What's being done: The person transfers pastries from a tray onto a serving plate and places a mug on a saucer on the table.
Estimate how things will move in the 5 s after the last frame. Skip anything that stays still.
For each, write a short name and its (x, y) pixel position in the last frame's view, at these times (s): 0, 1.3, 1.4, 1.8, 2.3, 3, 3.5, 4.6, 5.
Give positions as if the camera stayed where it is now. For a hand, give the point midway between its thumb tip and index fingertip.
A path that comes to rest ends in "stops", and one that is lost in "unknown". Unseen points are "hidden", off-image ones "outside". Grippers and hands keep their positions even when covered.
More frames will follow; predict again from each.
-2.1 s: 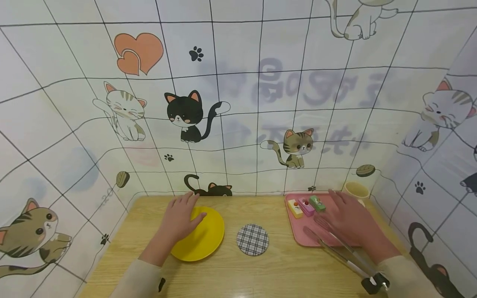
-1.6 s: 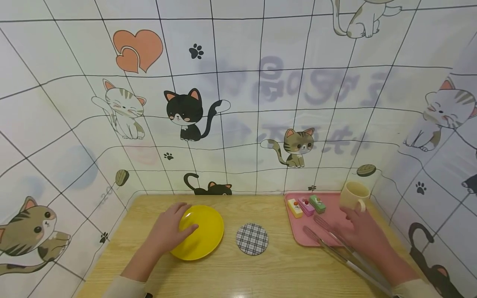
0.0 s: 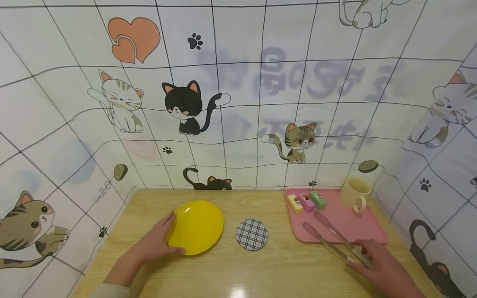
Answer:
metal serving tongs: (342, 244) (344, 240) (345, 238) (348, 224) (346, 223) (342, 223) (343, 223) (327, 210) (311, 208)
green cake slice: (317, 199) (317, 199) (317, 199) (317, 199) (317, 199) (317, 199) (318, 197) (296, 184) (280, 184)
right hand: (350, 253) (354, 252) (356, 250) (362, 242) (359, 240) (356, 240) (356, 240) (341, 225) (326, 223)

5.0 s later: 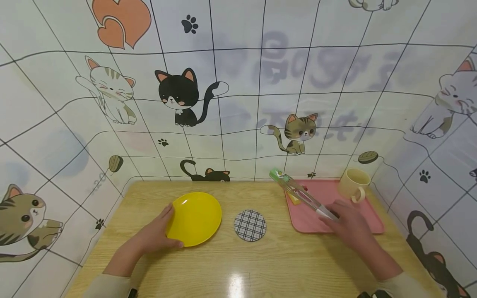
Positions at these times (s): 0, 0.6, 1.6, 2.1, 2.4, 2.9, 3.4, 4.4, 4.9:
metal serving tongs: (310, 201) (290, 202) (249, 204) (238, 206) (235, 206) (232, 206) (232, 206) (248, 201) (276, 203)
green cake slice: (279, 176) (258, 180) (218, 190) (205, 196) (202, 198) (198, 200) stops
right hand: (324, 215) (303, 214) (266, 212) (252, 213) (247, 212) (244, 213) (242, 212) (260, 209) (288, 213)

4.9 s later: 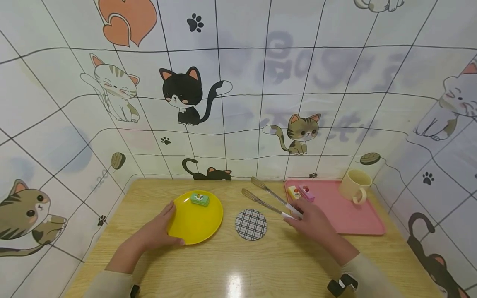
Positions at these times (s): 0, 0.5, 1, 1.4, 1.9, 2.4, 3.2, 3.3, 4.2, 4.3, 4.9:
metal serving tongs: (277, 203) (305, 204) (326, 204) (333, 206) (334, 211) (331, 215) (330, 216) (330, 216) (333, 210) (333, 209) (328, 208)
pink cake slice: (307, 193) (307, 193) (307, 193) (307, 193) (307, 193) (307, 193) (308, 194) (309, 193) (313, 183) (313, 182) (304, 179)
right hand: (289, 213) (315, 215) (334, 217) (341, 219) (343, 224) (342, 227) (343, 231) (343, 231) (345, 224) (345, 223) (339, 222)

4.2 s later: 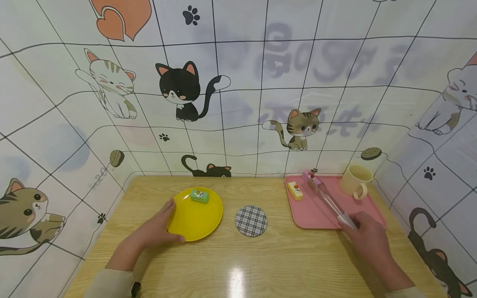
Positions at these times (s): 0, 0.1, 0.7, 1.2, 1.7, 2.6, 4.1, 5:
metal serving tongs: (334, 206) (334, 205) (328, 204) (318, 203) (305, 203) (284, 205) (235, 218) (220, 217)
pink cake slice: (313, 180) (313, 178) (304, 175) (293, 176) (278, 178) (254, 183) (204, 202) (190, 202)
right hand: (346, 220) (346, 219) (340, 218) (330, 217) (318, 218) (296, 218) (251, 229) (233, 226)

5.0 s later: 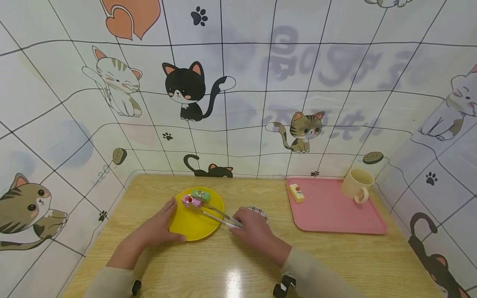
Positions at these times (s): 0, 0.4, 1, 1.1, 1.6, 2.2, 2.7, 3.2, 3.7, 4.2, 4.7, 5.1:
metal serving tongs: (221, 217) (218, 217) (216, 216) (216, 216) (217, 217) (224, 212) (247, 209) (272, 207) (298, 202) (312, 203) (317, 209) (319, 213)
right hand: (234, 227) (230, 226) (228, 226) (228, 226) (229, 226) (238, 223) (259, 220) (284, 218) (308, 215) (321, 218) (329, 224) (330, 228)

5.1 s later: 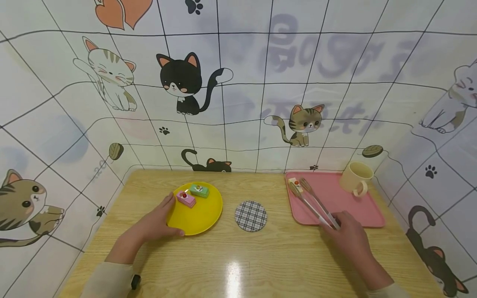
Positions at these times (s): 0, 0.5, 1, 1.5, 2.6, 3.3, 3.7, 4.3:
metal serving tongs: (317, 207) (318, 210) (317, 211) (317, 212) (310, 209) (287, 210) (272, 210) (255, 211)
yellow cake slice: (296, 186) (296, 186) (296, 187) (296, 186) (284, 182) (256, 186) (241, 192) (223, 198)
right hand: (329, 222) (329, 226) (330, 227) (329, 228) (322, 224) (302, 223) (289, 223) (274, 220)

